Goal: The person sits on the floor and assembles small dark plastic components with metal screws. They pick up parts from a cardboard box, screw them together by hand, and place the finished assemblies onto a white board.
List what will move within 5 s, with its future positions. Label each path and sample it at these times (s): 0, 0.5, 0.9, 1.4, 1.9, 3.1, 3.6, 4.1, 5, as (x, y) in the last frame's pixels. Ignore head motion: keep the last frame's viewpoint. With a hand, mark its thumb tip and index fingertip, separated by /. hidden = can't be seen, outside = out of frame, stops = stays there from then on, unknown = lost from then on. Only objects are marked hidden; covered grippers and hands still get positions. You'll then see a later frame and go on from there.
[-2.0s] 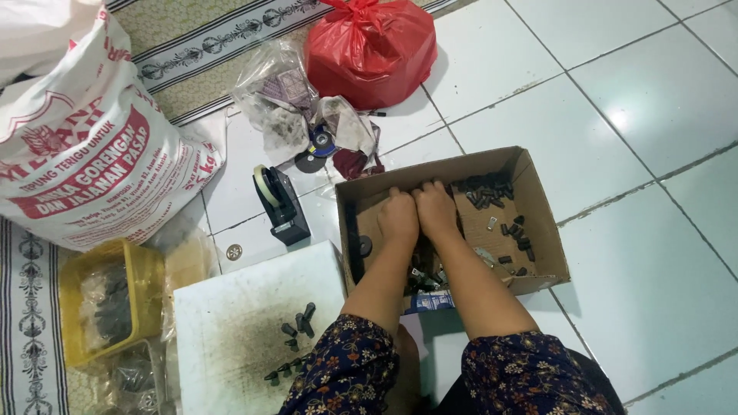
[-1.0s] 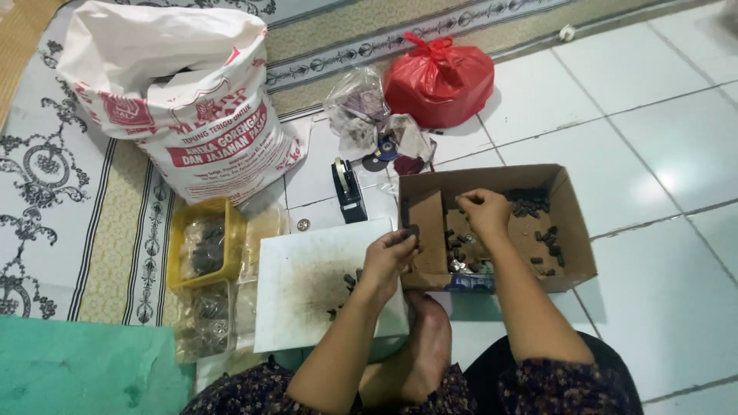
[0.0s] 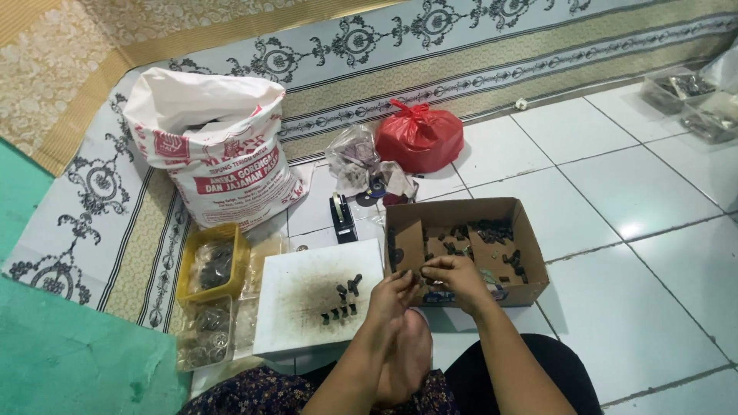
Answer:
bunch of dark plastic parts: (407, 280) (384, 299) (385, 306) (389, 303) (388, 300) (394, 343) (402, 350) stops
left hand: (414, 271)/(410, 271) (396, 302)/(389, 286) (392, 302)/(394, 296) (393, 301)/(395, 296) (389, 298)/(394, 297) (408, 345)/(406, 336) (419, 351)/(417, 343) stops
right hand: (421, 271)/(422, 267) (397, 295)/(393, 295) (394, 298)/(391, 305) (398, 299)/(396, 303) (395, 299)/(394, 301) (446, 284)/(445, 274) (458, 272)/(457, 260) (451, 292)/(450, 288) (459, 285)/(456, 286)

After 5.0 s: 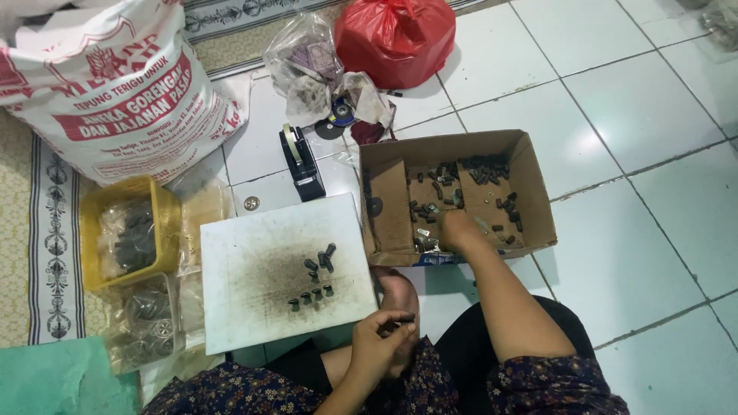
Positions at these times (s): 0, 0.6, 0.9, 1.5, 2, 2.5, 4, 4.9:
open cardboard box: (455, 198) (458, 203) (459, 210) (469, 217) stops
bunch of dark plastic parts: (395, 324) (392, 326) (390, 326) (442, 207) (437, 214) (365, 290) (328, 331) (309, 338)
left hand: (414, 327)/(412, 316) (408, 330)/(407, 320) (407, 329)/(406, 319) (457, 214)/(446, 204) (450, 216)/(442, 212) (384, 293)/(379, 280) (336, 329)/(337, 314) (326, 333)/(324, 319)
right hand: (451, 239)/(446, 238) (450, 245)/(442, 232) (447, 241)/(445, 237) (460, 205)/(461, 201) (472, 229)/(475, 229) (466, 227)/(470, 231) (341, 346)/(331, 334) (332, 332)/(327, 325)

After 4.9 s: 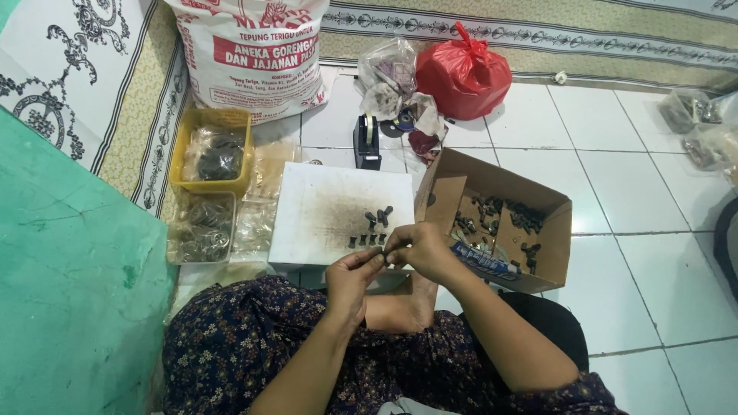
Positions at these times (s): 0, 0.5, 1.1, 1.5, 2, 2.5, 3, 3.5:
bunch of dark plastic parts: (367, 258) (334, 227) (324, 226) (317, 230) (311, 224) (323, 219) (469, 224) hidden
small dark plastic component: (384, 252) (352, 223) (342, 220) (341, 231) (341, 235) (342, 242) stops
small dark plastic component: hidden hidden hidden hidden hidden hidden (515, 220) (499, 212)
left hand: (386, 254)/(380, 248) (348, 227)/(344, 221) (340, 225)/(338, 219) (332, 227)/(327, 223) (327, 220)/(321, 218) (333, 220)/(328, 211) (474, 228)/(476, 221) (464, 238)/(463, 235)
right hand: (387, 257)/(385, 251) (352, 228)/(351, 222) (345, 224)/(343, 220) (346, 231)/(345, 226) (346, 239)/(345, 233) (385, 226)/(383, 218) (510, 223)/(512, 219) (498, 218)/(495, 213)

